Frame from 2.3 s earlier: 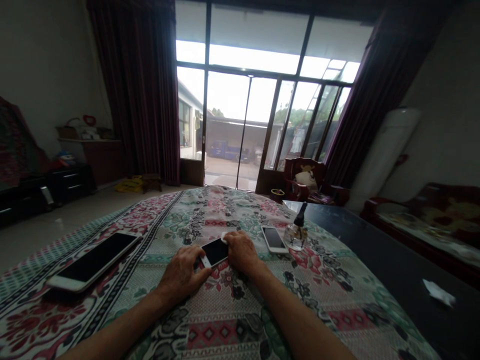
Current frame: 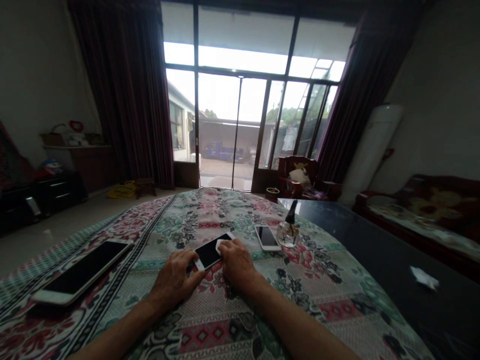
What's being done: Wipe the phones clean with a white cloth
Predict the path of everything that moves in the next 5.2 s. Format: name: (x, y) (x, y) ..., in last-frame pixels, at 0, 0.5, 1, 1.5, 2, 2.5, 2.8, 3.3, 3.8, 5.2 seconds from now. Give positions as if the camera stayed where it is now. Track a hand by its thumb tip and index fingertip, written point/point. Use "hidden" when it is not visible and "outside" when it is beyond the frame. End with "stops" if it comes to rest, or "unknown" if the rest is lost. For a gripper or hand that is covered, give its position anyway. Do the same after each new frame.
white cloth: (220, 245) (222, 243) (228, 238) stops
right hand: (224, 257)/(218, 255) (227, 251)/(219, 251) (234, 245)/(226, 242) (234, 248)/(225, 243) stops

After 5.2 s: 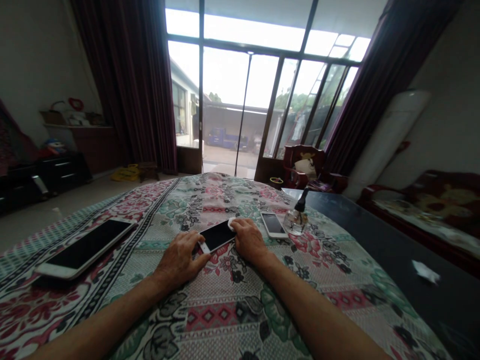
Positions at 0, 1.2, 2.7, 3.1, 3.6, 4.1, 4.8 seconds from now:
left hand: (208, 253)/(205, 244) (209, 254)/(207, 248) (207, 253)/(199, 223) (207, 253)/(200, 224) (207, 253)/(203, 234) stops
right hand: (238, 233)/(228, 227) (238, 227)/(229, 224) (234, 227)/(226, 225) (232, 229)/(227, 227) (233, 224)/(228, 227) stops

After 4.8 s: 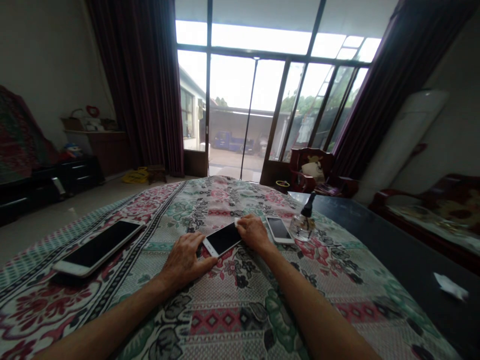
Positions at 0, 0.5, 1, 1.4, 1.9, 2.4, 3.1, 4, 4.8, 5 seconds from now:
white smartphone: (223, 239) (224, 239) (225, 239) (225, 238) (223, 239) (233, 231) (217, 243) (224, 238) (229, 234) (228, 232)
white cloth: (237, 222) (237, 224) (239, 223) (232, 229) (221, 237) (209, 246) hidden hidden hidden (214, 252)
right hand: (239, 225)/(237, 229) (240, 225)/(238, 229) (243, 225)/(240, 224) (244, 223)/(237, 224) (236, 232)/(227, 230) (213, 248)/(207, 248) (218, 240)/(210, 235) (244, 226)/(235, 224) (215, 243)/(206, 244) (219, 244)/(210, 251)

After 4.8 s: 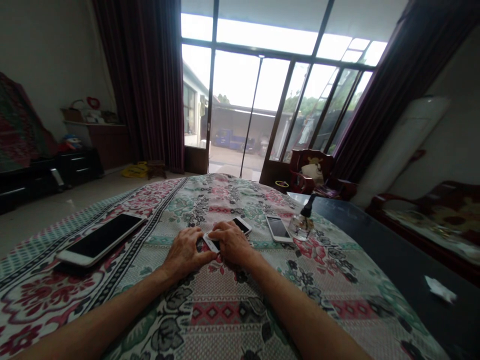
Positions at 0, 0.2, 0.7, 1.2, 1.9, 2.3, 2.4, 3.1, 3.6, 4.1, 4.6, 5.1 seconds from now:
white smartphone: (229, 231) (228, 228) (225, 234) (224, 235) (226, 229) (226, 233) (225, 234) (212, 238) (216, 237) (208, 231) (205, 227) (210, 227)
white cloth: hidden (214, 247) hidden hidden hidden (239, 235) (241, 230) (240, 229) (239, 231) (238, 221) (227, 218) (230, 213)
left hand: (214, 252)/(207, 237) (214, 252)/(207, 238) (215, 253)/(208, 237) (215, 253)/(208, 238) (214, 252)/(208, 238) (214, 253)/(208, 234) (215, 254)/(208, 233) (204, 251)/(202, 228) (213, 251)/(221, 229) (199, 243)/(212, 220) (201, 238)/(210, 214) (203, 240)/(214, 216)
right hand: (216, 239)/(207, 239) (219, 240)/(211, 246) (242, 227)/(240, 234) (238, 230)/(233, 232) (221, 240)/(218, 245) (246, 227)/(241, 233) (248, 225)/(242, 230) (246, 229)/(239, 229) (242, 232)/(238, 231) (243, 225)/(236, 220) (234, 222)/(225, 218) (238, 218)/(229, 214)

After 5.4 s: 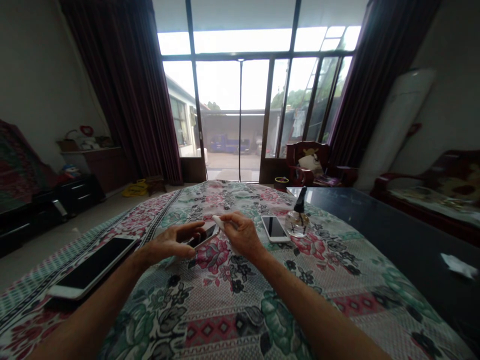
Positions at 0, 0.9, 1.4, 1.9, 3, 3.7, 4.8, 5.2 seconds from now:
white cloth: (217, 220) (222, 219) (219, 219) (223, 219) (220, 219) (224, 219) (235, 299) (235, 299)
left hand: (192, 251)/(205, 224) (197, 251)/(208, 222) (199, 249)/(208, 221) (201, 252)/(210, 222) (200, 250)/(209, 221) (202, 253)/(211, 224) (207, 242)/(201, 225) (198, 239)/(201, 228)
right hand: (226, 224)/(217, 222) (228, 222)/(220, 220) (227, 223)/(217, 221) (229, 222)/(221, 220) (227, 223)/(217, 221) (229, 222)/(221, 220) (207, 253)/(204, 253) (211, 251)/(205, 232)

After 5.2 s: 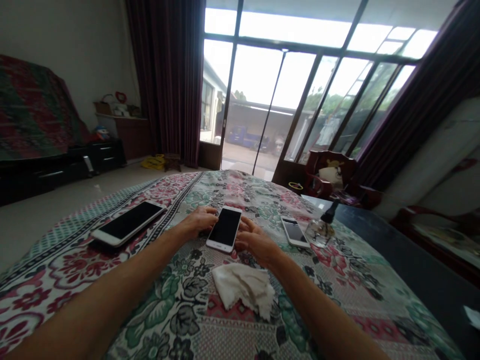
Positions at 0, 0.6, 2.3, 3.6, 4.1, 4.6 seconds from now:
white smartphone: (225, 228) (242, 228) (300, 234) stops
left hand: (222, 223)/(223, 213) (237, 228)/(240, 220) (300, 255)/(300, 245) (303, 251)/(298, 239) (306, 251)/(296, 241) (293, 247)/(285, 228)
right hand: (236, 237)/(231, 218) (255, 250)/(246, 214) (310, 253)/(309, 246) stops

